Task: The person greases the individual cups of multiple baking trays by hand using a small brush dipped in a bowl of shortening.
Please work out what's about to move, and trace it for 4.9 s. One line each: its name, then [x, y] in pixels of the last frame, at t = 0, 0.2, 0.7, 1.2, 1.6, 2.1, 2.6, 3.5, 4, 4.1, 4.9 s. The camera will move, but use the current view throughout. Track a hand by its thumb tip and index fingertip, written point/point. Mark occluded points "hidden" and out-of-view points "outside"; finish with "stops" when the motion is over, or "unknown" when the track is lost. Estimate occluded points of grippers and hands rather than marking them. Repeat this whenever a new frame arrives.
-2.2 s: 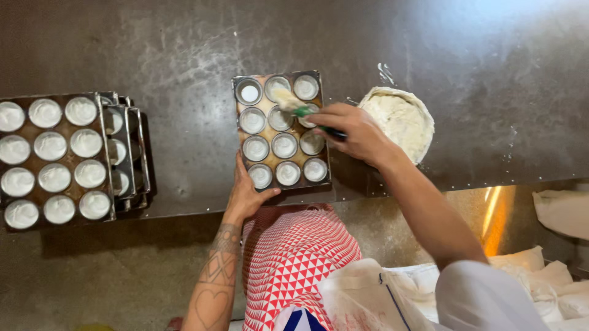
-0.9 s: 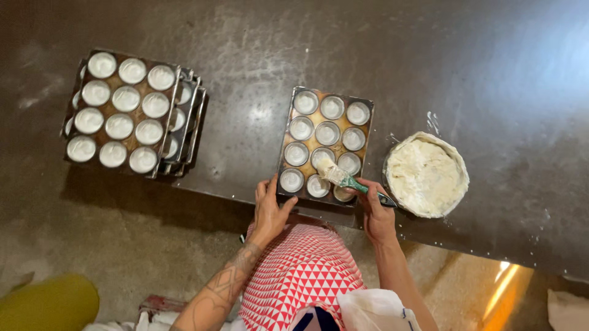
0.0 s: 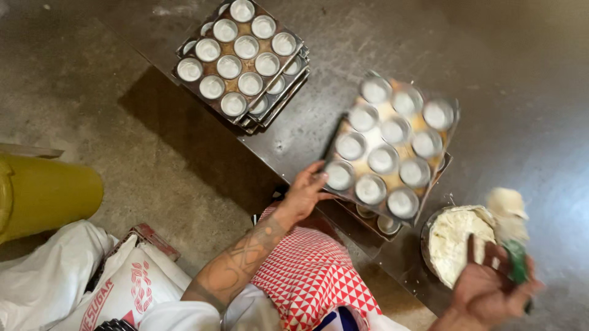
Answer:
green-handled pastry brush: [514, 246] [520, 256] [476, 242] [456, 237] [460, 255] [510, 261] [458, 258] [418, 244] [488, 270] [485, 267] [398, 206]
twelve-cup metal muffin tray: [389, 145] [303, 74] [243, 49] [249, 48] [338, 69] stops
left hand: [327, 173]/[329, 161] [280, 144]/[276, 129] [256, 103]/[244, 96] [230, 109]/[199, 94] [247, 107]/[221, 90] [366, 212]/[363, 151] [357, 209]/[359, 147] [357, 208]/[359, 147] [355, 203]/[358, 146] stops
right hand: [540, 289]/[524, 261] [549, 299]/[528, 271] [507, 272]/[485, 253] [494, 268]/[471, 244] [486, 282]/[470, 263] [521, 261]/[510, 258] [458, 277]/[463, 264] [440, 264]/[426, 248] [496, 267]/[488, 265] [493, 267]/[487, 263] [413, 200]/[398, 202]

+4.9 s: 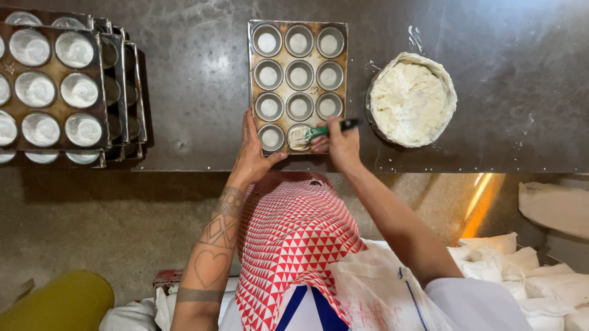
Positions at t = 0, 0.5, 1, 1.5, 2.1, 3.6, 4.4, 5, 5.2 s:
green-handled pastry brush: [320, 131] [448, 125] [428, 131] [284, 147] [296, 135] [330, 120] [451, 125] [343, 128] [312, 120]
right hand: [327, 117]/[318, 128] [463, 114]/[450, 120] [432, 121]/[430, 127] [306, 167]/[291, 158] [316, 125]/[296, 130] [332, 128]/[331, 121] [470, 119]/[457, 124] [360, 145]/[351, 130] [331, 138]/[312, 127]

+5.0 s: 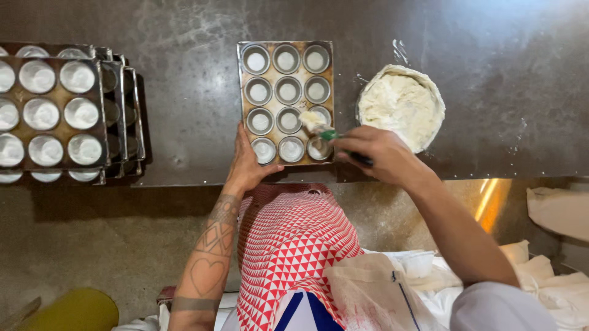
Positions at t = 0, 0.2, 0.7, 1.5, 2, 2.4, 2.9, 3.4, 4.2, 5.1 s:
green-handled pastry brush: [329, 135] [301, 128] [310, 115] [424, 136] [274, 135] [262, 107] [378, 115] [435, 134] [333, 75] [436, 133]
right hand: [347, 151]/[337, 137] [321, 145]/[302, 135] [318, 103]/[308, 112] [432, 125]/[425, 135] [297, 152]/[278, 143] [253, 109]/[263, 113] [399, 112]/[385, 112] [436, 122]/[440, 131] [331, 63]/[329, 77] [441, 120]/[442, 128]

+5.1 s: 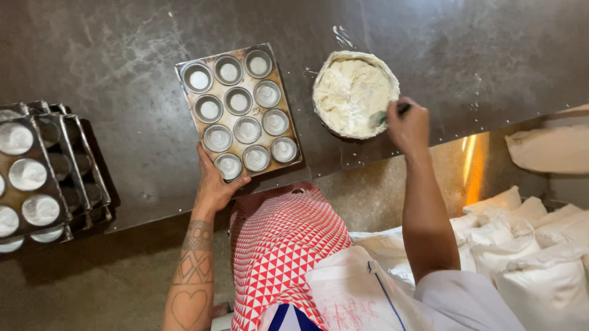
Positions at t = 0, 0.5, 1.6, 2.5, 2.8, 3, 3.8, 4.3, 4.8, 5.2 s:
green-handled pastry brush: [389, 113] [249, 109] [386, 109] [203, 121] [215, 90] [234, 108] [365, 106] [256, 74] [284, 70] [396, 98]
right hand: [390, 100]/[394, 106] [276, 122]/[253, 116] [387, 98]/[393, 106] [214, 136]/[209, 127] [206, 79]/[214, 89] [257, 98]/[239, 104] [369, 99]/[367, 106] [255, 87]/[262, 79] [308, 64]/[288, 68] [404, 89]/[400, 94]

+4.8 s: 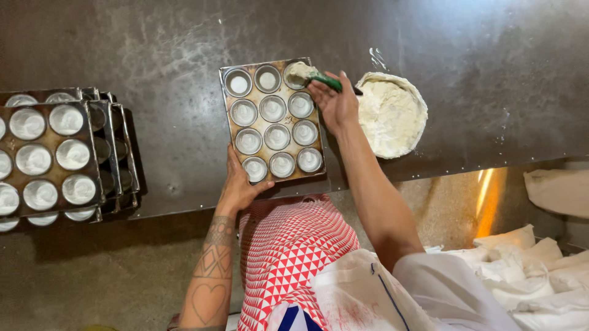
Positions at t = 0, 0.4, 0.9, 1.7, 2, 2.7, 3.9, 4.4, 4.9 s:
green-handled pastry brush: [321, 79] [428, 115] [376, 112] [288, 64] [302, 75] [425, 121] [249, 66] [315, 146] [323, 162]
left hand: [273, 186]/[227, 144] [276, 182]/[229, 141] [274, 181]/[225, 141] [277, 185]/[231, 143] [276, 183]/[230, 143] [274, 182]/[230, 140] [278, 189]/[230, 150] [274, 196]/[229, 156] [240, 184]/[232, 172]
right hand: [345, 75]/[325, 77] [438, 108]/[433, 112] [387, 106]/[381, 106] [290, 45]/[286, 63] [335, 78]/[312, 74] [426, 118]/[427, 121] [243, 48]/[251, 65] [345, 141]/[325, 138] [354, 160]/[330, 156]

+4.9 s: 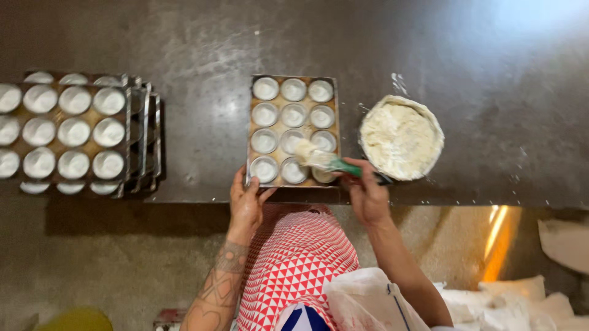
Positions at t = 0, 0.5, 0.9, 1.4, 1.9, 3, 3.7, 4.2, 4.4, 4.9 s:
green-handled pastry brush: [340, 165] [371, 158] [340, 161] [341, 176] [445, 138] [330, 169] [417, 167] [436, 153] [431, 152] [319, 178]
twelve-cup metal muffin tray: [294, 130] [94, 136] [77, 134] [100, 133] stops
left hand: [257, 177]/[251, 166] [45, 207]/[51, 202] [33, 194]/[40, 191] [89, 184]/[70, 188] [292, 186]/[253, 141] [291, 182]/[256, 138] [291, 180]/[257, 137] [291, 181]/[255, 136] stops
right hand: [369, 167]/[347, 161] [404, 164]/[383, 154] [365, 160]/[349, 155] [369, 180]/[349, 173] [447, 132]/[447, 133] [328, 187]/[332, 179] [437, 166]/[417, 159] [443, 143]/[442, 151] [432, 141]/[434, 148] [342, 198]/[323, 189]

